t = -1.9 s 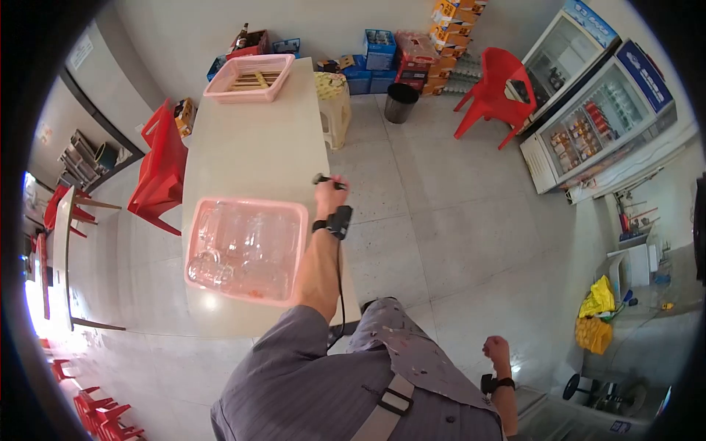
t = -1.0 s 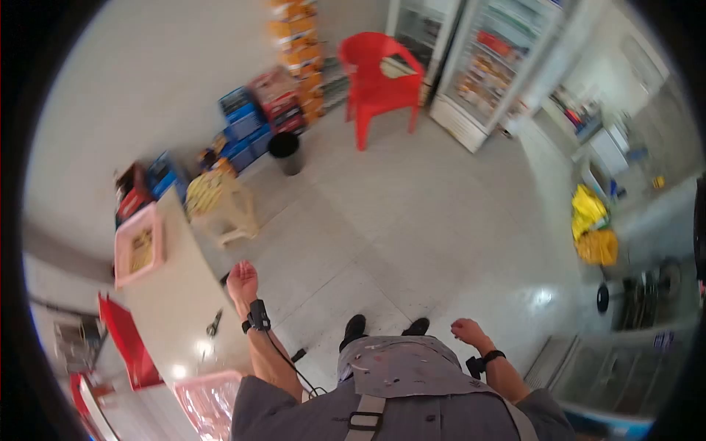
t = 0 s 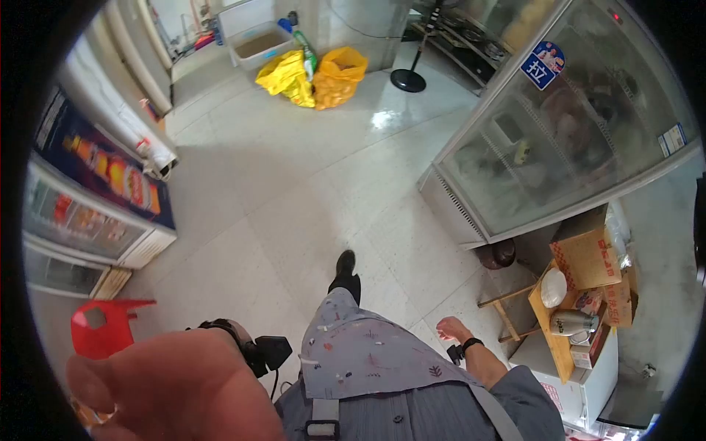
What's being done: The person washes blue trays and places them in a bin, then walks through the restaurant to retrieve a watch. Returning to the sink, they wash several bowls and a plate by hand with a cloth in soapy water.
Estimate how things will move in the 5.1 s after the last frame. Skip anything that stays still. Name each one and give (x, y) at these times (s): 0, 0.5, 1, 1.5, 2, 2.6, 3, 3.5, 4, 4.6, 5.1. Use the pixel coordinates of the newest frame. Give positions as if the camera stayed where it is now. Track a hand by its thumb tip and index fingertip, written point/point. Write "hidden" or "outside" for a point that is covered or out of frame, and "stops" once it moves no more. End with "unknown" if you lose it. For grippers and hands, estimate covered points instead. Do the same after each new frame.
left hand: outside/(182, 433) outside (391, 14)/(390, 8) (390, 27)/(388, 28) (416, 39)/(414, 41) (438, 38)/(437, 40) (444, 38)/(444, 40) (459, 31)/(459, 32) (456, 21)/(458, 23) (434, 7)/(435, 9) outside
right hand: (437, 327)/(437, 331) (442, 219)/(440, 223) (438, 112)/(437, 117) (446, 79)/(445, 82) (478, 80)/(477, 83) (492, 61)/(491, 63) (485, 43)/(484, 45) (455, 17)/(454, 19) (431, 8)/(431, 10) outside outside

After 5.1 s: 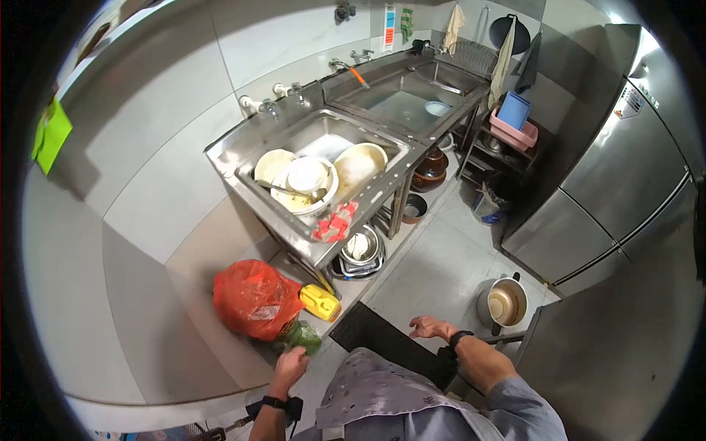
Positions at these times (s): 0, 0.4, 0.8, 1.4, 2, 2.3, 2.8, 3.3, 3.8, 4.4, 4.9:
red and grey striped dishcloth: (335, 223) (335, 223) (343, 213) (355, 192) (364, 150) (360, 171) (360, 188) (367, 168) (362, 176) (347, 157) (334, 125)
large cream bowl: (360, 166) (360, 166) (360, 166) (360, 166) (360, 166) (360, 166) (361, 171) (358, 168) (360, 171) (357, 162) (344, 134)
left hand: (307, 359)/(304, 353) (355, 226)/(349, 199) (364, 206)/(354, 191) (372, 168)/(364, 174) (352, 132)/(363, 135) (360, 161)/(348, 166) (358, 178)/(351, 182) (359, 178)/(358, 179) (362, 180)/(357, 183) (357, 173)/(348, 176) (350, 164)/(343, 169)
right hand: (410, 335)/(411, 325) (455, 291)/(458, 289) (468, 269)/(471, 272) (441, 188)/(435, 190) (371, 140)/(359, 137) (361, 151)/(354, 154) (378, 169)/(374, 176) (361, 153)/(359, 153) (351, 156)/(348, 157) (347, 142)/(346, 141) (339, 110)/(335, 106)

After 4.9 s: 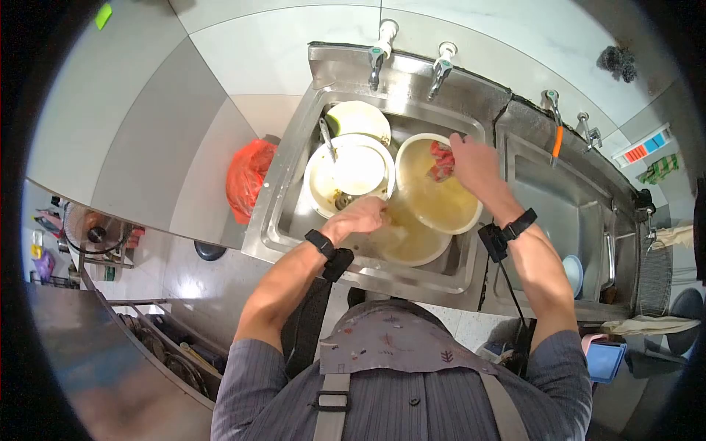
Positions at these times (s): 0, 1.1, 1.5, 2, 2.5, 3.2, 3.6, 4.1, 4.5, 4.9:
red and grey striped dishcloth: (441, 162) (392, 185) (411, 231) (396, 169) (422, 201) (395, 220) (387, 205) (432, 163) (390, 188) (431, 166)
large cream bowl: (438, 184) (416, 191) (418, 194) (426, 199) (407, 188) (411, 191) (409, 180) (416, 196) (416, 219) (403, 186)
left hand: (385, 224)/(381, 216) (393, 198)/(384, 175) (391, 191)/(378, 174) (393, 189)/(385, 177) (374, 185)/(364, 169) (378, 188)/(369, 174) (386, 193)/(364, 165) (386, 203)/(375, 171) (385, 216)/(379, 177) (372, 210)/(358, 169)
right hand: (458, 158)/(461, 147) (389, 177)/(390, 161) (411, 233)/(408, 232) (399, 164)/(400, 158) (419, 220)/(419, 216) (402, 225)/(387, 213) (385, 213)/(385, 207) (438, 170)/(440, 151) (397, 180)/(391, 171) (437, 167)/(440, 160)

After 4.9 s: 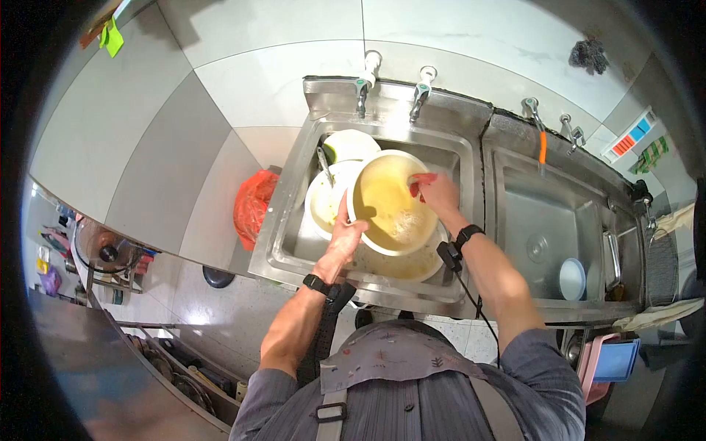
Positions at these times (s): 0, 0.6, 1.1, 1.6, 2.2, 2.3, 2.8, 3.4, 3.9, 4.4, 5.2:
red and grey striped dishcloth: (420, 184) (426, 177) (392, 216) (421, 230) (443, 188) (442, 177) (426, 173) (451, 183) (429, 175) (458, 174) (417, 209)
large cream bowl: (393, 203) (396, 199) (409, 189) (387, 180) (396, 202) (392, 195) (390, 198) (388, 190) (398, 199) (393, 193) (410, 210)
left hand: (366, 226)/(352, 190) (366, 204)/(366, 195) (383, 203)/(370, 192) (363, 202)/(368, 201) (370, 195)/(367, 196) (375, 187)/(371, 190) (366, 170)/(368, 183) (339, 180)/(357, 181) (353, 181)/(367, 184) (340, 178)/(356, 180) (369, 192)/(388, 189)
right hand: (426, 185)/(428, 178) (431, 177)/(430, 166) (382, 220)/(387, 206) (422, 223)/(414, 217) (428, 184)/(420, 169) (424, 172)/(422, 154) (407, 157)/(406, 138) (442, 176)/(431, 175) (406, 180)/(406, 158) (442, 174)/(442, 162) (394, 218)/(388, 196)

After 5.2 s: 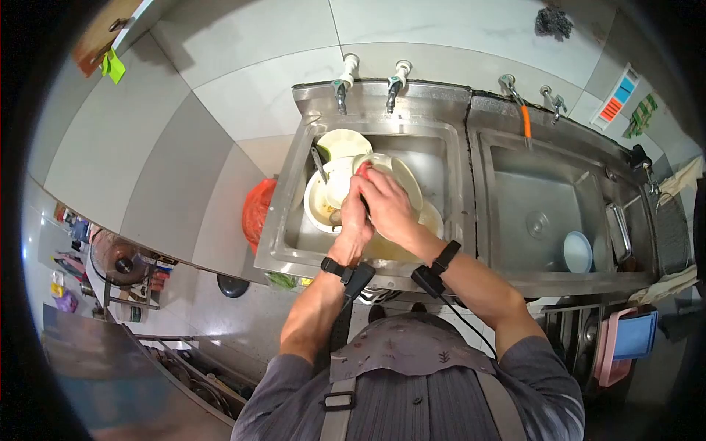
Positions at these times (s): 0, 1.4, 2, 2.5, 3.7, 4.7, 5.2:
red and grey striped dishcloth: (366, 168) (421, 196) (424, 231) (424, 231) (396, 218) (382, 203) (356, 185)
large cream bowl: (392, 190) (356, 196) (383, 187) (501, 168) (492, 207) stops
large white bowl: (415, 232) (415, 232) (415, 232) (415, 232) (392, 230) (392, 205) (388, 181)
left hand: (351, 177)/(370, 174) (305, 181)/(323, 183) (332, 169)/(351, 171) (418, 161)/(417, 178) (352, 193)/(349, 201) (354, 204)/(350, 211) (358, 201)/(357, 205)
right hand: (373, 196)/(365, 176) (427, 192)/(420, 190) (428, 203)/(436, 171) (534, 198)/(547, 183) (399, 214)/(418, 190) (422, 178)/(424, 177) (443, 149)/(444, 142)

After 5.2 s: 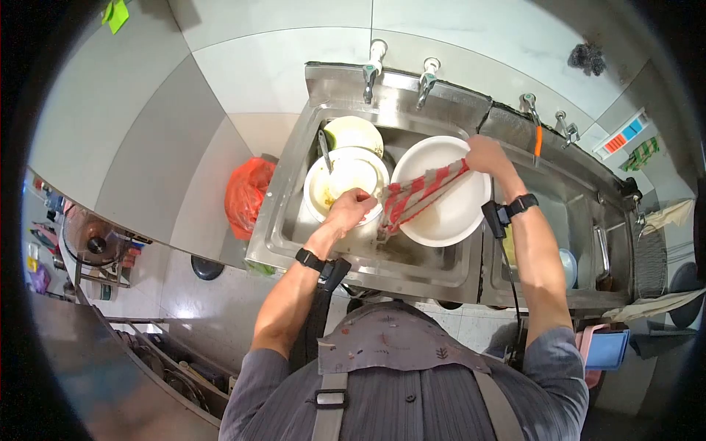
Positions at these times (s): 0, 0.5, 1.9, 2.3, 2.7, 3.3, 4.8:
red and grey striped dishcloth: (417, 194) (414, 203) (440, 192) (420, 204) (449, 196) (411, 188) (449, 201)
large white bowl: (440, 192) (438, 203) (422, 205) (423, 198) (421, 207) (423, 217) (413, 200)
left hand: (376, 199)/(371, 203) (392, 173)/(404, 184) (384, 189)/(390, 192) (374, 179)/(389, 189) (376, 183)/(384, 188) (386, 196)/(387, 191) (369, 186)/(368, 186)
right hand: (468, 158)/(469, 151) (459, 171)/(454, 161) (433, 187)/(433, 184) (380, 206)/(373, 198) (437, 213)/(434, 205) (407, 180)/(405, 169) (430, 224)/(430, 216)

